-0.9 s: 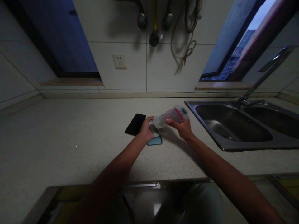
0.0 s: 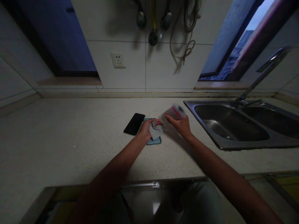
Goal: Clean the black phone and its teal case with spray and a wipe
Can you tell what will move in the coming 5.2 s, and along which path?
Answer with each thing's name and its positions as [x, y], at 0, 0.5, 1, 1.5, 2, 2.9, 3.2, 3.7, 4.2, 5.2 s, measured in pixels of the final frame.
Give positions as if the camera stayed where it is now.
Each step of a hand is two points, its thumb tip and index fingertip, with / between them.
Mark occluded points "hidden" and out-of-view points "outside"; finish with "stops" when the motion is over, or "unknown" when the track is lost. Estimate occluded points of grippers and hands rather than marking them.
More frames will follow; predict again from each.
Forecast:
teal phone case: [154, 140] [154, 140] [154, 140] [154, 140] [154, 140] [156, 134] [154, 132] [158, 133] [160, 136] [151, 127]
gray cleaning wipe: [156, 129] [157, 131] [156, 127] [154, 126] [156, 127] [164, 125] [163, 125] [164, 123] [159, 119] [159, 136]
clear spray bottle with pink label: [172, 114] [169, 116] [187, 108] [188, 110] [184, 112] stops
left hand: [156, 120]/[157, 119] [156, 121]/[157, 119] [153, 117]/[157, 115] [152, 116]/[154, 114] [157, 115]/[160, 115] [151, 125]/[150, 125] [153, 118]/[153, 122] [152, 115]/[156, 119] [152, 115]/[164, 119] [139, 113]/[153, 113]
right hand: [166, 116]/[169, 114] [162, 120]/[164, 113] [180, 109]/[184, 107] [184, 107]/[190, 101] [155, 125]/[156, 125] [164, 117]/[164, 120] [164, 116]/[164, 121] [165, 116]/[166, 120] [158, 124]/[158, 127] [156, 134]/[159, 138]

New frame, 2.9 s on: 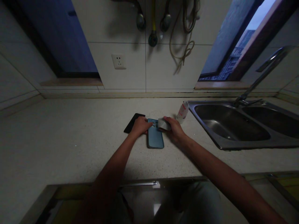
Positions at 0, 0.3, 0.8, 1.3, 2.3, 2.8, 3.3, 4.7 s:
teal phone case: [155, 134] [153, 131] [157, 132] [160, 136] [150, 126] [150, 127] [149, 126] [163, 136]
gray cleaning wipe: [164, 124] [162, 125] [163, 123] [159, 118] [159, 135] [157, 136] [157, 135] [162, 125]
left hand: [151, 125]/[150, 125] [153, 118]/[153, 122] [152, 115]/[156, 119] [152, 115]/[163, 119] [139, 113]/[153, 113] [139, 114]/[153, 114] [138, 113]/[151, 113] [154, 116]/[162, 120]
right hand: [163, 117]/[164, 119] [163, 116]/[164, 120] [165, 116]/[165, 119] [158, 123]/[158, 127] [155, 134]/[159, 138] [152, 134]/[151, 129] [156, 133]/[156, 127] [161, 118]/[162, 120]

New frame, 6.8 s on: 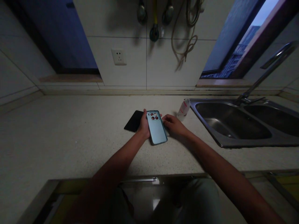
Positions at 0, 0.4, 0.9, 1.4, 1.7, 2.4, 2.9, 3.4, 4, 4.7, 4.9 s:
teal phone case: [156, 127] [152, 125] [151, 123] [155, 121] [162, 134] [158, 128] [161, 130] [166, 132] [169, 138] stops
gray cleaning wipe: [166, 128] [165, 140] [156, 138] [155, 131] [157, 116] [164, 120] [168, 123] [167, 121] [167, 119] [170, 118] [170, 119]
left hand: [145, 110]/[158, 112] [139, 109]/[152, 111] [140, 109]/[153, 112] [146, 108]/[157, 116] [150, 109]/[162, 116] [149, 107]/[158, 111] [154, 109]/[160, 117] [163, 115]/[163, 119] [158, 121]/[158, 121] [142, 121]/[135, 115] [143, 115]/[135, 112]
right hand: [163, 121]/[163, 123] [163, 133]/[164, 130] [157, 133]/[158, 129] [154, 132]/[151, 129] [155, 128]/[152, 117] [164, 116]/[165, 122] [164, 115]/[169, 119] unknown

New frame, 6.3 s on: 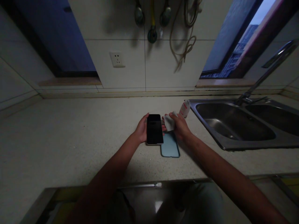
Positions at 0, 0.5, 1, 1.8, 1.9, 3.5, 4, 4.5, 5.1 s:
black phone with white back: [155, 129] [156, 136] [151, 119] [157, 131] [157, 132] [157, 133] [161, 138] [160, 136] [157, 130]
gray cleaning wipe: [170, 122] [154, 123] [150, 129] [157, 118] [157, 118] hidden [165, 120] [165, 120] [163, 122]
left hand: [149, 114]/[161, 120] [150, 114]/[162, 119] [141, 112]/[157, 115] [146, 112]/[164, 117] [147, 112]/[165, 118] [150, 113]/[167, 122] [154, 114]/[173, 125] [153, 114]/[172, 125] [150, 116]/[158, 116]
right hand: [169, 113]/[169, 114] [155, 135]/[151, 117] [152, 144]/[146, 130] [159, 126]/[157, 114] [159, 126]/[157, 114] unknown

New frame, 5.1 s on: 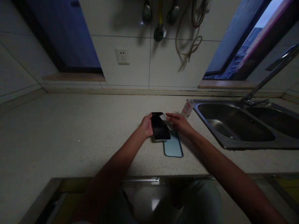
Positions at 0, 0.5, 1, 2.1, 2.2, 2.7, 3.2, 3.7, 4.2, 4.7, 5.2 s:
black phone with white back: [160, 127] [153, 119] [156, 118] [150, 119] [150, 120] [151, 121] [150, 120] [150, 120] [150, 119] [154, 119] [160, 129]
gray cleaning wipe: [166, 120] [163, 123] [166, 130] [162, 121] [161, 120] [162, 123] [166, 126] [167, 128] [170, 125] [154, 126] [159, 117]
left hand: [153, 114]/[161, 114] [144, 111]/[152, 109] [147, 109]/[154, 108] [144, 114]/[151, 113] [144, 114]/[151, 113] [147, 114]/[152, 114] [144, 113]/[149, 113] [145, 112]/[150, 112] [145, 110]/[152, 108] [150, 108]/[163, 111] [151, 111]/[169, 112]
right hand: [165, 118]/[165, 115] [163, 122]/[161, 121] [160, 127]/[160, 124] [165, 126]/[159, 118] [165, 125]/[158, 118] [164, 127]/[158, 124] [165, 127]/[158, 124] [164, 130]/[157, 127] [167, 126]/[162, 124] [156, 137]/[151, 121] [157, 126]/[160, 108]

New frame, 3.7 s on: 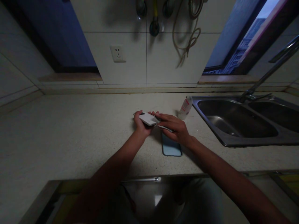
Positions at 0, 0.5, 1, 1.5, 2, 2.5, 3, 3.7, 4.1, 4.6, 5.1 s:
black phone with white back: [148, 119] [148, 118] [152, 118] [159, 128] [159, 126] [157, 127] [158, 129] [158, 130] [157, 127] stops
gray cleaning wipe: [164, 127] [168, 124] [151, 126] [157, 115] [150, 128] [157, 117] [161, 115] [158, 116] [163, 116] stops
left hand: [143, 111]/[148, 111] [142, 109]/[150, 107] [147, 107]/[162, 109] [149, 109]/[167, 110] [149, 109]/[168, 109] [147, 108]/[166, 107] [148, 110]/[171, 114] [150, 109]/[166, 115] [147, 108]/[166, 111] [146, 107]/[166, 111] [144, 107]/[163, 111]
right hand: [162, 129]/[155, 127] [165, 125]/[160, 123] [154, 136]/[148, 120] [155, 125]/[157, 106] [151, 138]/[144, 123] [159, 124]/[154, 111] [162, 119]/[160, 105] [162, 127]/[153, 124] [165, 117]/[160, 108] [166, 115]/[162, 108] [166, 117]/[162, 114]

